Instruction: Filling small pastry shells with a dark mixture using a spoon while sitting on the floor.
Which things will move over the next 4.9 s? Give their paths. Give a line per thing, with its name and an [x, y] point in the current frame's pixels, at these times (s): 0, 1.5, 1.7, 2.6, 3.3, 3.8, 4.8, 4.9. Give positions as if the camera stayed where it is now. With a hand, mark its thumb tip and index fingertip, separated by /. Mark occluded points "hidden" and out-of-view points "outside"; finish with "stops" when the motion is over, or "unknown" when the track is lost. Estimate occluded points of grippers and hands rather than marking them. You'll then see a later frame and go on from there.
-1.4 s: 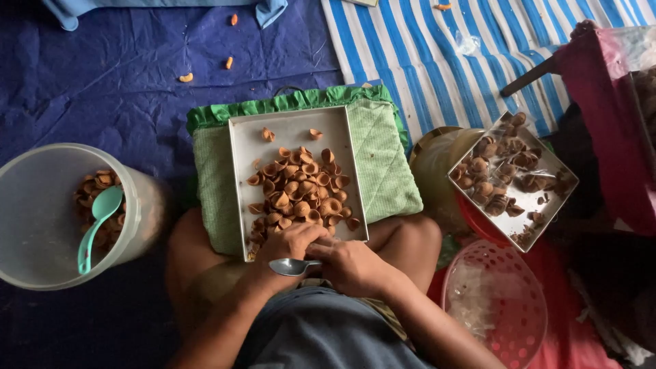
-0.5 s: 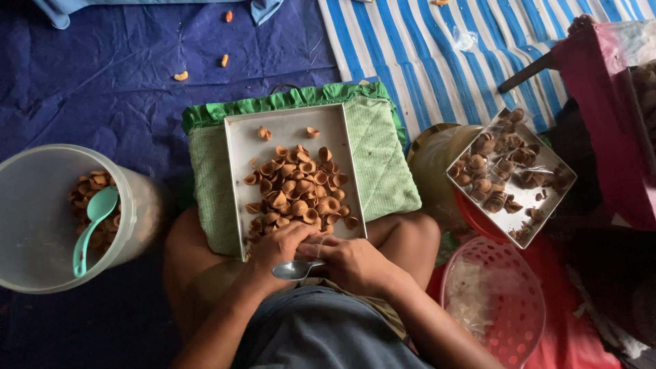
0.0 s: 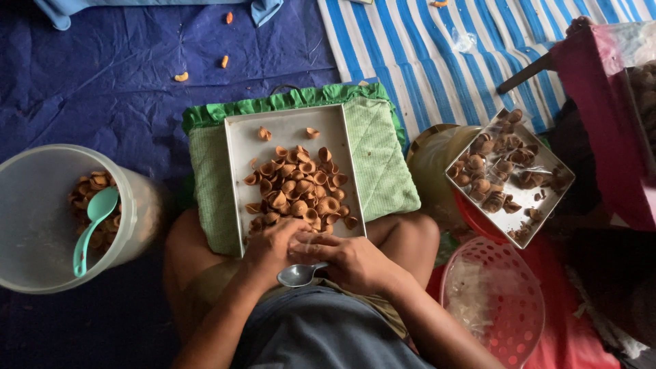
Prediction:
metal spoon: [299, 275] [319, 215] [319, 214] [325, 196] [317, 198] [350, 180] [316, 189] [319, 185]
small clear plastic bag: [300, 247] [278, 232] [275, 229] [290, 200] [306, 202] [272, 203] [249, 207] [252, 205]
left hand: [315, 254]/[307, 230] [288, 234]/[284, 224] [288, 230]/[281, 221] [292, 203]/[291, 186] [318, 208]/[314, 192] [291, 199]/[286, 194] [267, 202]/[257, 197] [270, 202]/[260, 196]
right hand: [319, 270]/[296, 252] [333, 214]/[328, 208] [335, 216]/[331, 208] [347, 197]/[339, 195] [347, 197]/[347, 198] [384, 179]/[379, 173] [337, 200]/[333, 189] [341, 196]/[337, 184]

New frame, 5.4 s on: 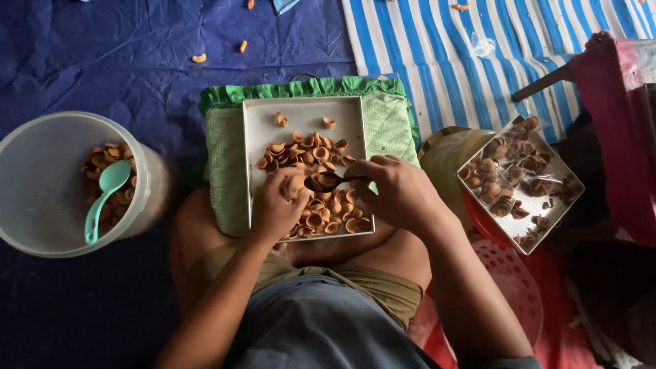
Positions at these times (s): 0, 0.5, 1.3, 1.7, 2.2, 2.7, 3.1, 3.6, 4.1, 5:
metal spoon: [328, 181] [327, 196] [319, 204] [360, 176] [315, 187] [327, 165] [331, 158] [318, 164] [311, 197] [423, 181]
small clear plastic bag: [294, 188] [311, 204] [308, 205] [268, 196] [261, 195] [289, 194] [298, 195] [306, 204] [318, 221] [409, 191]
left hand: [304, 191]/[299, 176] [324, 206]/[323, 187] [329, 211]/[322, 196] [263, 183]/[275, 183] [256, 179]/[266, 185] [311, 201]/[297, 189] [312, 197]/[299, 183] [315, 209]/[311, 196] [327, 210]/[325, 212] [324, 211]/[320, 186]
right hand: [357, 188]/[352, 177] [348, 186]/[351, 188] [339, 194]/[342, 195] [382, 170]/[377, 172] [328, 196]/[324, 186] [353, 178]/[347, 166] [347, 170]/[344, 161] [323, 194]/[329, 175] [327, 205]/[331, 199] [433, 196]/[431, 180]

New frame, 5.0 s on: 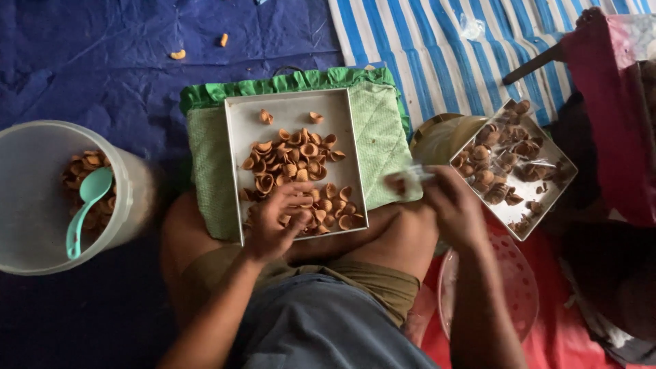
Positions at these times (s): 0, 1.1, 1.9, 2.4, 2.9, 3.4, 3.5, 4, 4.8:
metal spoon: [413, 174] [574, 161] [571, 160] [562, 155] [567, 144] [527, 256] [507, 275] [459, 278] [434, 218]
small clear plastic bag: [399, 184] [543, 182] [540, 180] [535, 177] [540, 170] [558, 172] [558, 172] hidden hidden
left hand: [314, 210]/[309, 184] [256, 207]/[250, 184] [253, 207]/[248, 183] [251, 206]/[246, 184] [249, 205]/[244, 184] [252, 205]/[245, 182] [253, 205]/[246, 181] [250, 209]/[243, 186] [379, 225]/[372, 191]
right hand: [424, 188]/[421, 172] [564, 182]/[563, 181] [561, 187]/[560, 181] [555, 175]/[553, 174] [559, 169]/[554, 163] [525, 266]/[523, 264] [503, 282]/[507, 268] [456, 296]/[456, 293] [406, 205]/[405, 209]

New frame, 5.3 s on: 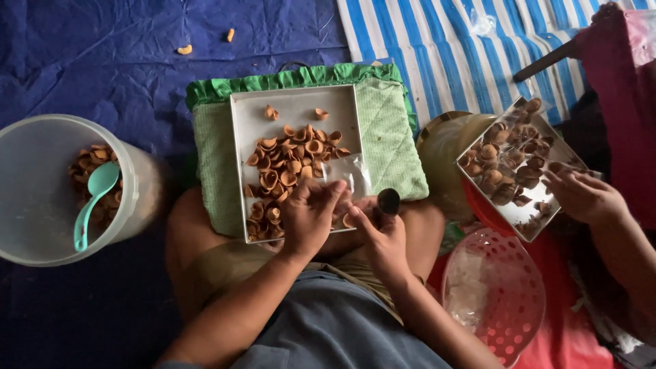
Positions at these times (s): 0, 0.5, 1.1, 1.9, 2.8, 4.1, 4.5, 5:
metal spoon: [388, 203] [391, 190] [366, 197] [315, 223] [335, 171] [317, 180] [321, 194] [310, 186]
small clear plastic bag: [346, 181] [344, 182] [339, 201] [326, 238] [305, 221] [298, 205] [308, 211] [309, 203]
left hand: [350, 183]/[338, 198] [350, 196]/[341, 191] [330, 189]/[332, 188] [337, 254]/[333, 238] [319, 233]/[319, 229] [305, 213]/[301, 204] [316, 226]/[314, 211] [327, 209]/[324, 197]
right hand: [349, 209]/[352, 210] [354, 197]/[356, 206] [348, 204]/[363, 211] [350, 221]/[331, 169] [351, 191]/[353, 153] [344, 175]/[337, 174] [340, 183]/[336, 185] [332, 173]/[329, 176]

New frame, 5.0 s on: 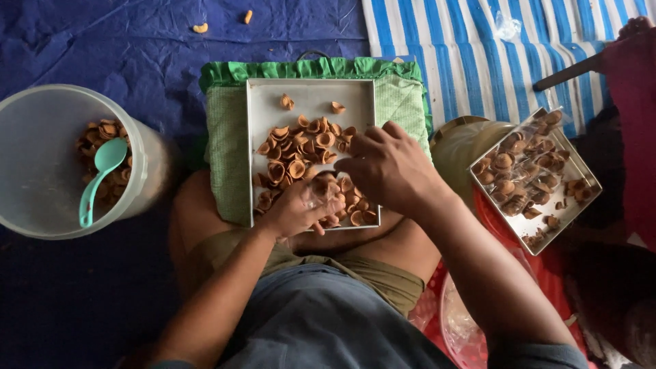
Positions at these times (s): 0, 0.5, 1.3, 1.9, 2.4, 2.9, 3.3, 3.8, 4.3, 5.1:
metal spoon: [328, 178] [332, 179] [338, 160] [330, 193] [355, 172] [338, 180] [355, 150] [320, 192] [343, 161] [333, 206]
small clear plastic bag: [323, 196] [324, 197] [316, 198] [280, 185] [297, 192] [325, 193] [322, 184] [326, 184] [320, 185] [287, 173]
left hand: [342, 203]/[338, 191] [342, 205]/[340, 187] [322, 185]/[327, 183] [295, 182]/[285, 168] [318, 205]/[310, 175] [341, 211]/[330, 176] [336, 200]/[327, 173] [347, 199]/[339, 170] [332, 188]/[330, 163] [298, 167]/[294, 153]
right hand: [352, 167]/[348, 170] [351, 173]/[349, 174] [367, 167]/[377, 164] [347, 201]/[342, 197] [381, 180]/[374, 172] [353, 181]/[353, 174] [385, 151]/[387, 150] [350, 181]/[348, 176] [366, 173]/[361, 154] [348, 210]/[349, 205]

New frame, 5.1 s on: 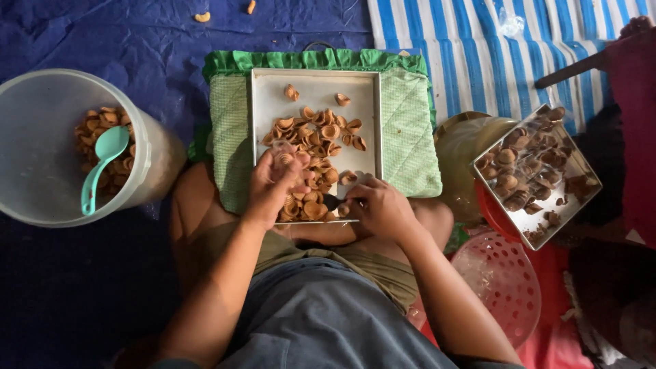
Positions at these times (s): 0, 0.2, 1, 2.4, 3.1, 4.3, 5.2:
metal spoon: [332, 202] [333, 198] [340, 179] [322, 188] [316, 199] [342, 173] [407, 186]
small clear plastic bag: [287, 167] [284, 172] [279, 178] [332, 187] [333, 188] [344, 201] [369, 197]
left hand: [298, 162]/[294, 148] [300, 173]/[286, 145] [301, 189]/[282, 151] [347, 208]/[339, 183] [348, 216]/[347, 177] [342, 200]/[347, 197] [370, 225]/[364, 178]
right hand: [348, 205]/[348, 201] [352, 202]/[349, 195] [370, 189]/[363, 181] [347, 187]/[343, 172] [344, 196]/[347, 181] [355, 194]/[352, 204] [395, 193]/[394, 191]

